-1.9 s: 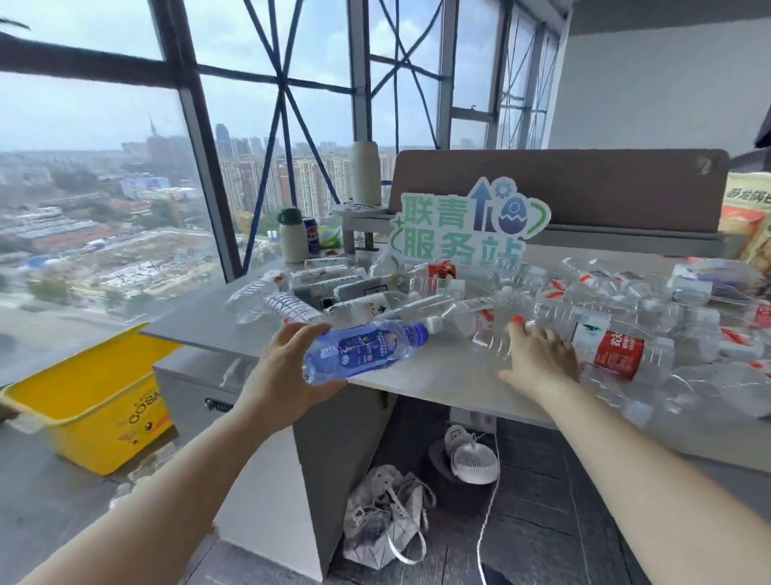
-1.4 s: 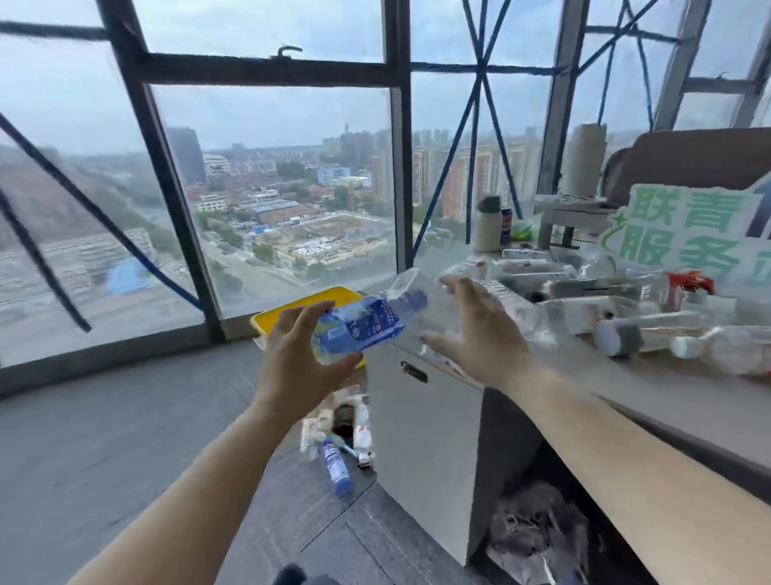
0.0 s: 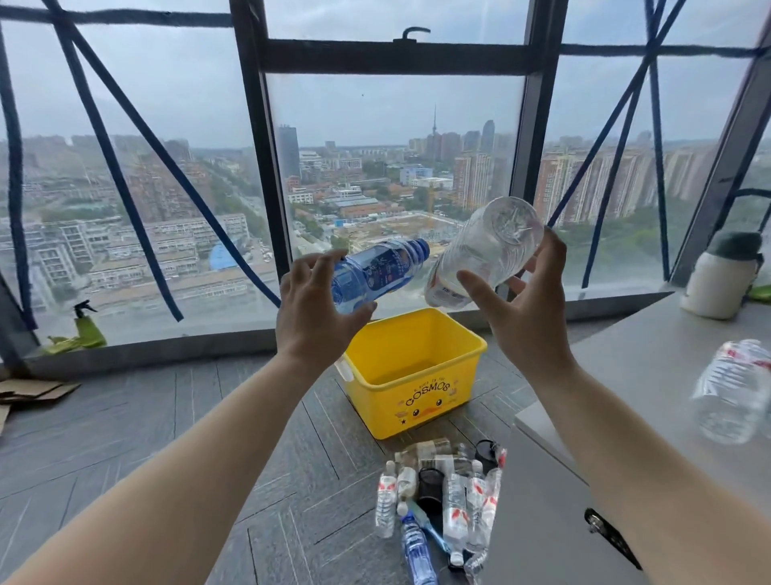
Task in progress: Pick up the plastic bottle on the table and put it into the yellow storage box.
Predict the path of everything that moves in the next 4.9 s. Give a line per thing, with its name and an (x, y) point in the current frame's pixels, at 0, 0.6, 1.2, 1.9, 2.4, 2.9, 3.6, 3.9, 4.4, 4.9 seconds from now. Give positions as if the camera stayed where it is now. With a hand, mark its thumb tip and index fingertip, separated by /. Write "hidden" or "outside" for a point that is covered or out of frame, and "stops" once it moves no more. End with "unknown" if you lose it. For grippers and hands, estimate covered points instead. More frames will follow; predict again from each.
blue-label bottle with blue cap: (376, 270) (376, 235) (387, 371) stops
large clear bottle with red-white label: (485, 251) (437, 219) hidden hidden hidden hidden hidden hidden hidden hidden
small ribbed clear bottle with red-white label: (732, 388) (732, 388) (732, 388) (732, 388) (734, 382) (614, 311) (373, 238) (380, 220) hidden hidden
large ribbed clear bottle with red-white label: outside outside outside outside outside (699, 348) (451, 227) (451, 217) hidden hidden
left hand: (371, 301)/(341, 250) (371, 251)/(348, 219) (392, 306)/(383, 280) (696, 372)/(680, 326) (759, 432)/(695, 361) (622, 352)/(580, 295) (381, 262)/(349, 233) (386, 234)/(358, 212) (380, 288)/(367, 267) (417, 252)/(411, 234)
right hand: (465, 271)/(521, 224) (420, 226)/(458, 206) (453, 306)/(470, 293) outside outside (705, 369)/(756, 311) (423, 250)/(463, 224) (423, 234)/(456, 219) (433, 300)/(448, 300) (459, 265)/(471, 260)

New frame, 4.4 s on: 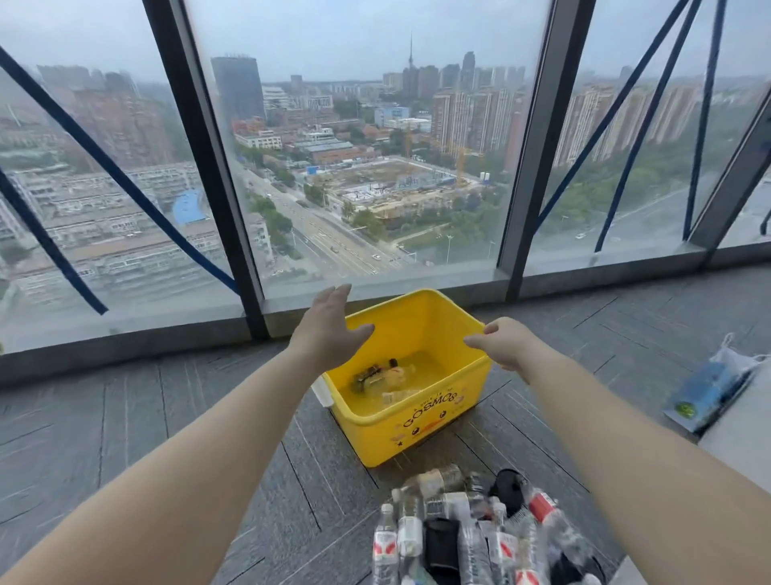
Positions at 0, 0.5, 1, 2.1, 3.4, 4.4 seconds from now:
left hand: (372, 320)/(346, 277) (453, 267)/(433, 224) outside unknown
right hand: (463, 334)/(485, 325) (532, 289)/(546, 270) outside unknown

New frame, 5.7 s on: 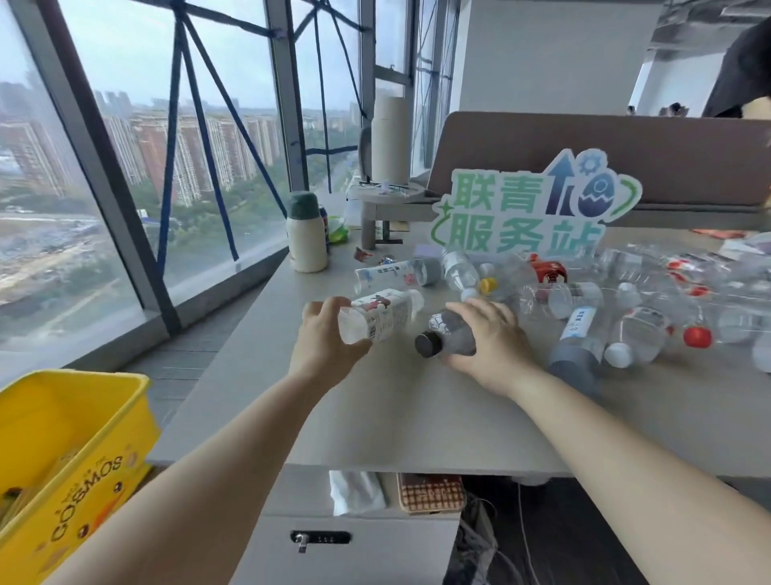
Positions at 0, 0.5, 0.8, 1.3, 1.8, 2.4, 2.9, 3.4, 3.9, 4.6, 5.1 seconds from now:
square bottle with white picture label: (379, 315) (57, 370) outside outside outside hidden hidden hidden hidden hidden hidden
dark-label bottle with black cap: (448, 334) (253, 329) (17, 348) outside (183, 536) stops
gray-capped bottle with pale blue label: (578, 344) (578, 344) (578, 344) (578, 344) (578, 344) (578, 344) (578, 344) (578, 344) (567, 345) (490, 358) (45, 424)
square clear bottle with white cap: (638, 334) (638, 334) (638, 334) (638, 334) (638, 334) (638, 334) (638, 334) (638, 334) (635, 344) (577, 391) (214, 394)
left hand: (367, 337)/(350, 301) outside outside outside outside outside (31, 445)/outside (373, 395)/(342, 339) (615, 393)/(560, 327) (504, 404)/(480, 346) outside
right hand: (440, 352)/(449, 300) (137, 385)/(204, 320) outside outside outside (2, 444)/(29, 425) (136, 384)/(158, 350) (489, 366)/(492, 326) (636, 353)/(645, 314) (604, 423)/(583, 366) (171, 467)/(204, 353)

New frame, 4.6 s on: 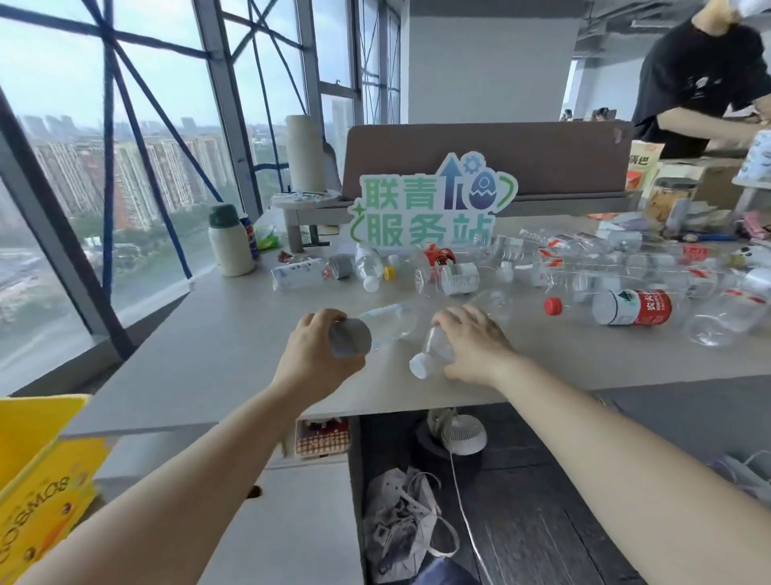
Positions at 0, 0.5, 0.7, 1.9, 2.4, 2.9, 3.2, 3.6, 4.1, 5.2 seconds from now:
gray-capped bottle with pale blue label: (371, 329) outside outside hidden hidden hidden hidden hidden hidden hidden
square clear bottle with white cap: (438, 347) outside outside hidden hidden hidden hidden hidden hidden hidden
gray-capped bottle with white text label: (310, 273) (310, 273) (310, 273) (310, 273) (310, 273) (310, 273) (310, 273) (310, 273) (310, 267) outside
clear water bottle with white cap and pale label: (458, 279) (458, 279) (458, 279) (458, 279) (458, 279) (458, 279) (458, 279) (451, 275) (421, 283) outside
left hand: (360, 357)/(344, 315) outside outside outside outside (251, 353)/(243, 333) (312, 335)/(294, 297) (349, 304)/(329, 270) (303, 283)/(287, 246) outside
right hand: (448, 367)/(435, 325) (47, 408)/(77, 324) outside outside outside/(0, 341) (346, 328)/(348, 302) (415, 313)/(419, 276) (427, 293)/(429, 258) (389, 300)/(388, 266) outside

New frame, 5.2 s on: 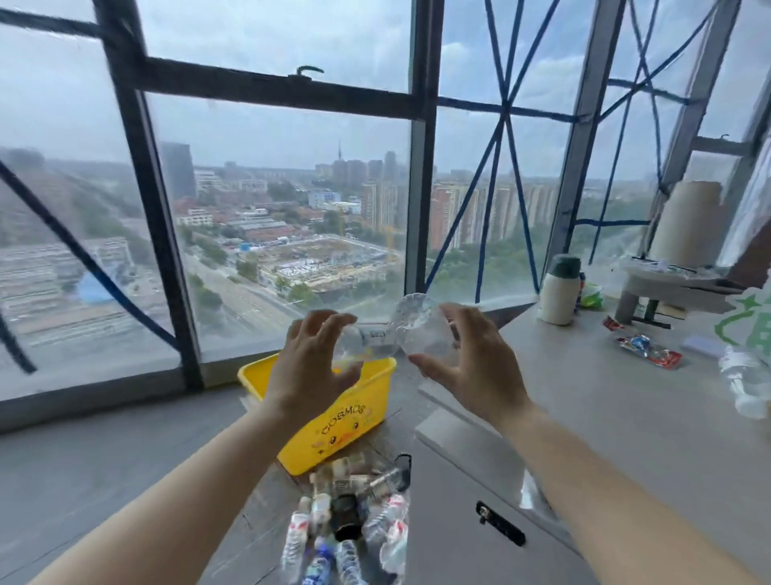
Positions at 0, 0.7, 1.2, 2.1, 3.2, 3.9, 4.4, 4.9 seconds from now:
gray-capped bottle with white text label: (365, 341) (261, 299) hidden hidden hidden hidden hidden hidden
clear water bottle with white cap and pale label: (422, 328) (294, 276) hidden hidden hidden hidden hidden hidden
slim clear bottle with white cap: (747, 380) (747, 380) (747, 380) (747, 380) (747, 380) (747, 380) (729, 381) (571, 395)
red-capped bottle with red and white label: hidden hidden hidden hidden outside outside outside (719, 432)
left hand: (359, 361)/(351, 316) (257, 309)/(246, 284) (266, 337)/(254, 303) (472, 356)/(460, 322) outside outside/(722, 385) (726, 404)/(702, 381) (564, 420)/(543, 388)
right hand: (409, 359)/(438, 310) (291, 291)/(319, 270) (306, 336)/(326, 318) (542, 358)/(549, 338) outside outside outside (694, 450)/(724, 396)

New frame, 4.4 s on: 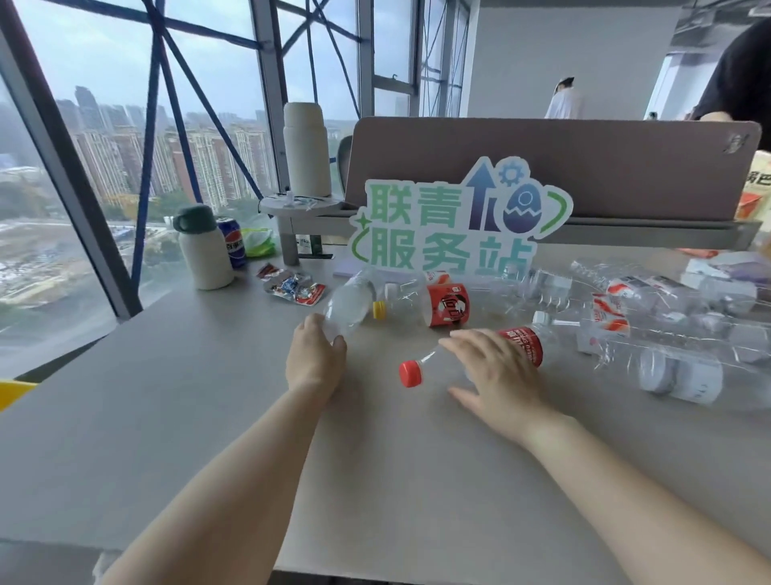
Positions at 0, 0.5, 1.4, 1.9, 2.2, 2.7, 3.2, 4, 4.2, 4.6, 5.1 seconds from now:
slim clear bottle with white cap: (349, 305) (56, 440) outside outside outside hidden hidden hidden hidden hidden hidden
red-capped bottle with red and white label: (473, 357) (133, 471) outside outside outside hidden hidden hidden hidden hidden hidden
red-label bottle with yellow cap: (446, 304) (446, 304) (446, 304) (446, 304) (446, 304) (446, 304) (446, 304) (446, 304) (435, 308) (365, 286) (326, 263)
white-capped water bottle with red-white label: hidden hidden hidden hidden hidden hidden hidden (447, 278) (447, 278) (435, 284) (427, 287)
left hand: (337, 334)/(322, 317) outside outside outside outside outside (93, 396)/(90, 352) (409, 321)/(402, 277) (389, 318)/(389, 293) (314, 304)/(310, 277) (290, 287)/(281, 266)
right hand: (453, 402)/(446, 347) (146, 491)/(189, 387) outside outside outside outside (238, 385)/(266, 340) (481, 324)/(493, 291) (473, 307)/(485, 277) (428, 301)/(438, 265) (419, 300)/(425, 266)

